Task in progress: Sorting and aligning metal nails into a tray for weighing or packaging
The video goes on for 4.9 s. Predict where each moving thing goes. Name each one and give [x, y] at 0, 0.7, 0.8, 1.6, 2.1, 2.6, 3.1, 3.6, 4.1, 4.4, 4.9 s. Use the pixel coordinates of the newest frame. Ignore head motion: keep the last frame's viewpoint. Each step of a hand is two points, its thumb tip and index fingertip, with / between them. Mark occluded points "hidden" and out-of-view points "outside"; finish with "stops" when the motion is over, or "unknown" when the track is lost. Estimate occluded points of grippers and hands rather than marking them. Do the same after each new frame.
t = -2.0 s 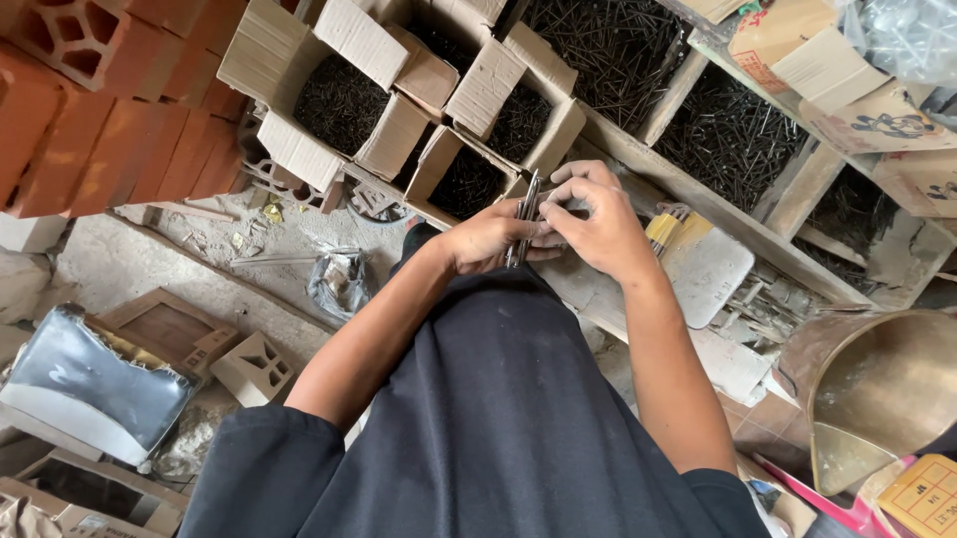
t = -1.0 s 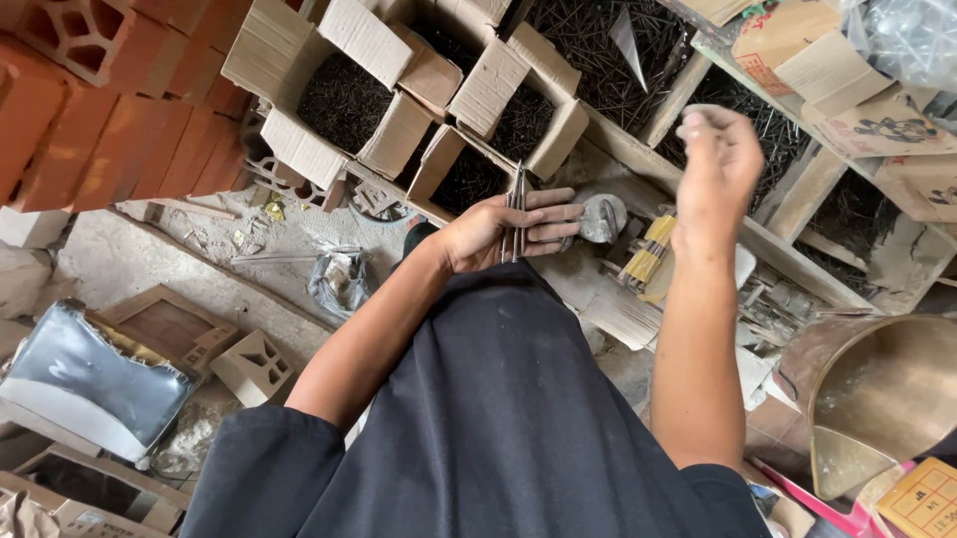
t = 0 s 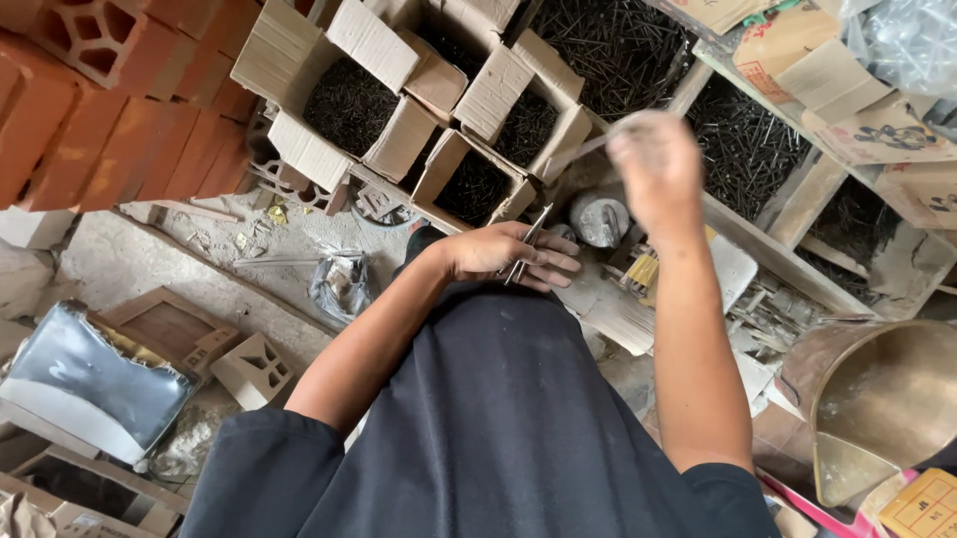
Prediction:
bunch of long metal nails: [526, 247] [515, 235] [509, 231] [457, 227] [464, 191] [465, 208] [443, 207] [456, 208] [459, 203] [461, 195] hidden
left hand: [547, 260]/[576, 252] [537, 243]/[547, 250] [530, 239]/[548, 246] [490, 231]/[493, 241] [487, 196]/[514, 194] [461, 202]/[471, 220] [433, 214]/[441, 221] [443, 215]/[452, 224] [448, 217]/[456, 221] [449, 212]/[460, 207] [487, 22]/[487, 26]
right hand: [613, 139]/[623, 118] [532, 204]/[524, 189] [534, 195]/[523, 175] [467, 196]/[466, 199] [542, 72]/[545, 62] [533, 141]/[532, 137] [515, 114]/[525, 108] [498, 124]/[511, 121] [536, 26]/outside [538, 71]/[537, 49] [543, 213]/[543, 197]

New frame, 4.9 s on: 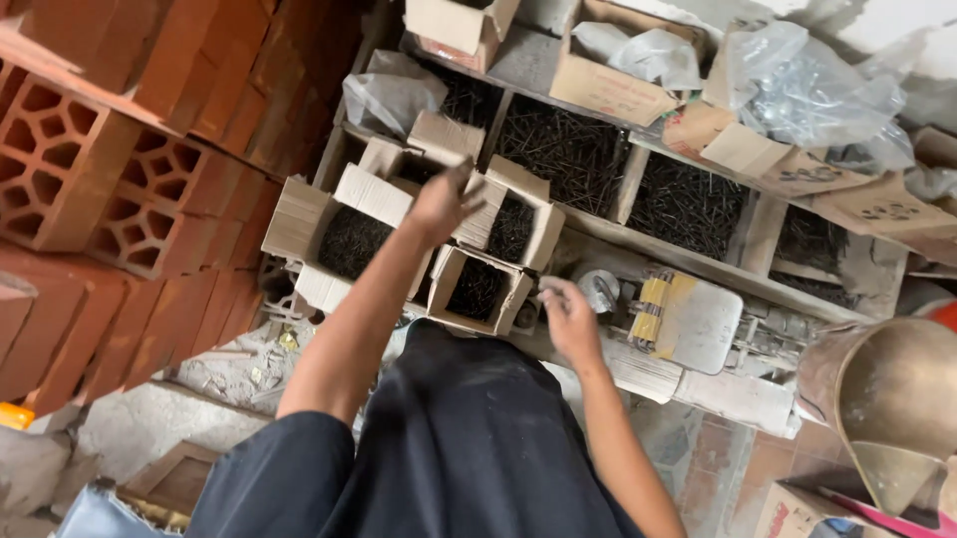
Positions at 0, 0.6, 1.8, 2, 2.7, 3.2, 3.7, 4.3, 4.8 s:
handful of metal nails: hidden hidden hidden hidden hidden hidden hidden [664, 208] [703, 213]
left hand: [468, 162]/[465, 160] [548, 287]/[547, 267] [517, 289]/[498, 252] [520, 292]/[497, 254] [522, 291]/[494, 254] [521, 291]/[493, 257] [524, 290]/[494, 258] [526, 289]/[497, 255] [530, 289]/[501, 253]
right hand: [547, 295]/[543, 281] [553, 271]/[544, 242] [668, 353]/[664, 344] [702, 341]/[695, 331] [686, 230]/[698, 211] [633, 220]/[652, 195] [639, 217]/[649, 200] [668, 218]/[675, 213] [705, 218]/[707, 218]

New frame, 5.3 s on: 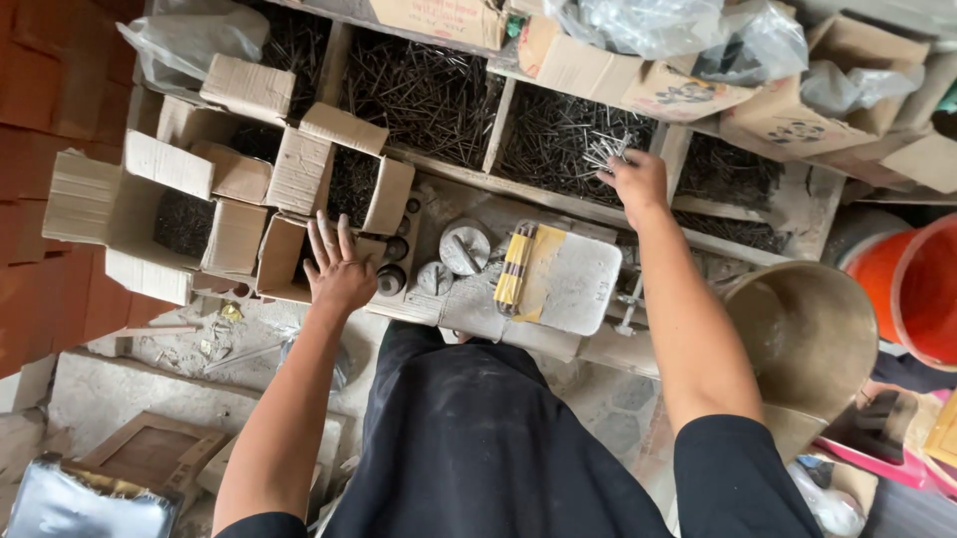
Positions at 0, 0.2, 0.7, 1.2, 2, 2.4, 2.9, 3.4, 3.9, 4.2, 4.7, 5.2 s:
handful of metal nails: [607, 151] [605, 157] [617, 152] [620, 183] [589, 296] [588, 286] [582, 286] [583, 279] [584, 279] [581, 285] stops
left hand: [373, 259]/[341, 216] [374, 259]/[341, 216] [376, 258]/[340, 218] [512, 272]/[502, 244] [575, 296]/[573, 266] [563, 302]/[571, 278] [560, 301]/[556, 273] [565, 290]/[565, 261] [561, 287]/[573, 266] [561, 288]/[575, 268] [559, 291]/[566, 274] [559, 295]/[566, 278]
right hand: [612, 157]/[614, 151] [611, 162]/[619, 154] [625, 155]/[625, 150] [623, 192]/[621, 192] [577, 309]/[589, 283] [585, 303]/[593, 290] [574, 311]/[593, 289] [568, 299]/[591, 269] [576, 280]/[588, 246] [583, 271]/[582, 250] [600, 279]/[604, 260] [589, 292]/[594, 274]

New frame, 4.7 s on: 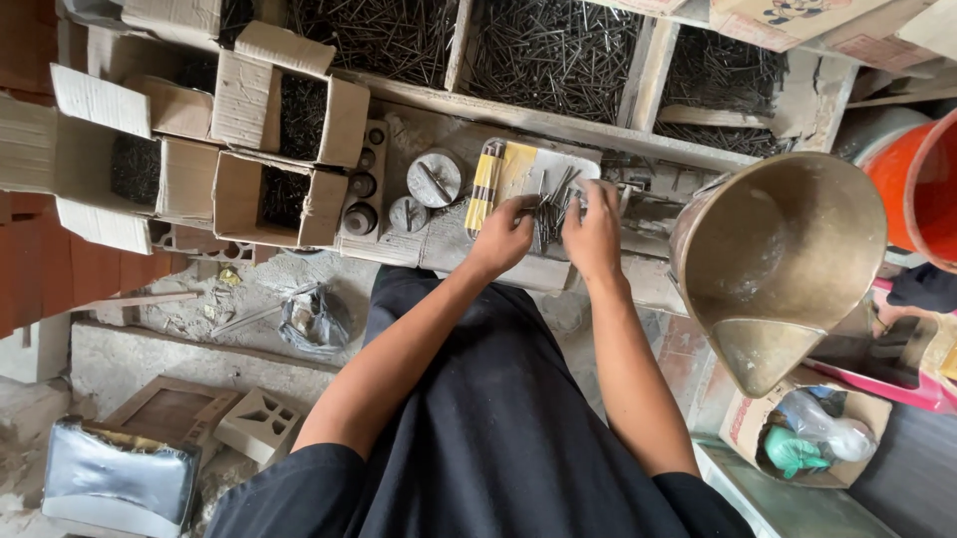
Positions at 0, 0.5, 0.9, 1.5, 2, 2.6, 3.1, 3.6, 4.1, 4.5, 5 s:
handful of metal nails: [552, 209] [549, 210] [551, 208] [554, 206] [557, 218] [552, 215] [549, 214] [542, 197] [538, 223] stops
left hand: [530, 217]/[539, 200] [531, 221]/[540, 204] [524, 221]/[529, 205] [542, 246]/[550, 223] [533, 246]/[539, 220] [531, 248]/[534, 224] [536, 253]/[545, 228] [502, 235]/[513, 218] [498, 225]/[509, 212] stops
right hand: [575, 202]/[579, 180] [563, 216]/[569, 196] [551, 235]/[564, 216] [554, 232]/[558, 220] [566, 235]/[572, 227] [552, 227]/[561, 221] [560, 220]/[567, 214] [534, 181]/[568, 180] [540, 180]/[548, 186] [540, 181]/[554, 180] [579, 105]/[593, 112]

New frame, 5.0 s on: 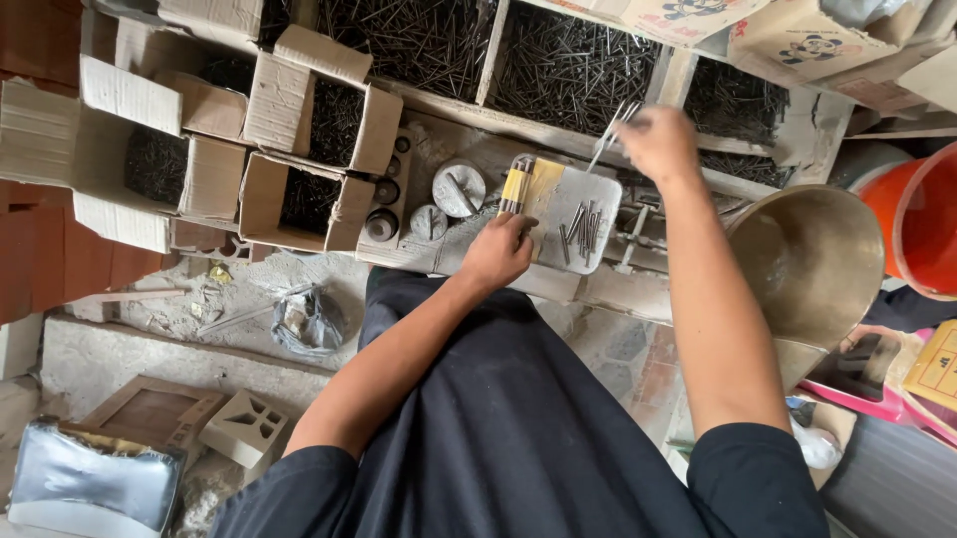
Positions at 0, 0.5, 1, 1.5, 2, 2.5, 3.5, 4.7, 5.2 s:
small bunch of metal nails: hidden hidden hidden hidden hidden hidden hidden outside [570, 220]
left hand: [527, 237]/[535, 227] [534, 238]/[539, 229] [541, 247]/[544, 238] [564, 257]/[579, 235] [517, 211]/[530, 196] [332, 106]/[330, 87] [297, 99]/[283, 56] [296, 100]/[279, 60] [309, 108]/[280, 83]
right hand: [615, 126]/[626, 133] [555, 245]/[565, 240] [573, 220]/[583, 220] [588, 225]/[582, 203] [623, 227]/[626, 212] [474, 136]/[474, 128] [404, 24]/[435, 18] outside [563, 231]/[564, 241]

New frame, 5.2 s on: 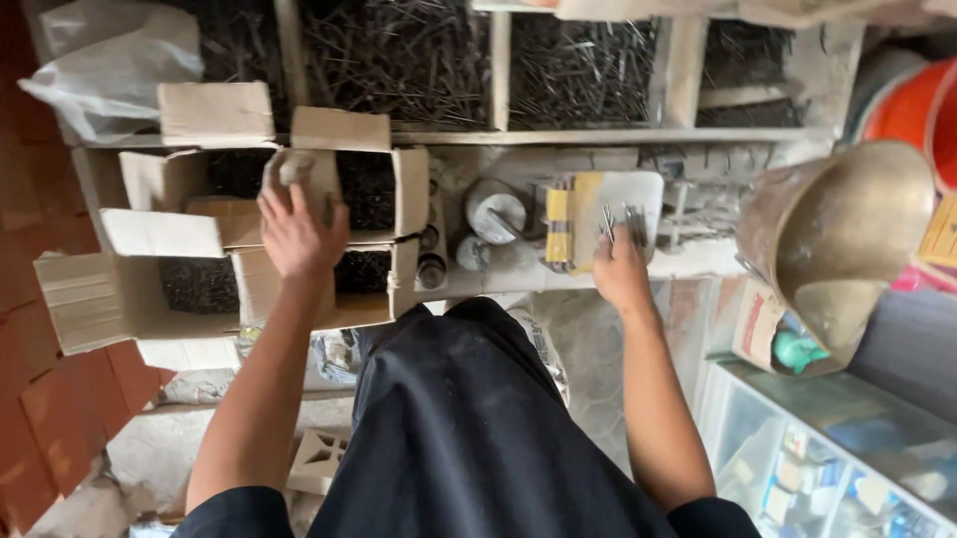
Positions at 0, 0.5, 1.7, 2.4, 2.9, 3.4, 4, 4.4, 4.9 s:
few long metal nails: hidden hidden hidden hidden hidden [231, 40] [543, 252] [548, 238] [557, 195]
left hand: [335, 199]/[302, 185] [333, 216]/[309, 179] [307, 208]/[303, 190] [259, 69]/[208, 50] [249, 73]/[241, 82] [221, 70]/[221, 92] [544, 273]/[552, 289] [554, 252]/[561, 260] [572, 218]/[558, 213]
right hand: [604, 238]/[604, 244] [623, 252]/[633, 231] [593, 245]/[601, 234] [492, 294]/[494, 281] [497, 267]/[501, 257] [484, 270]/[486, 264] [550, 232]/[534, 206] [617, 233]/[612, 212] [602, 259]/[642, 223]

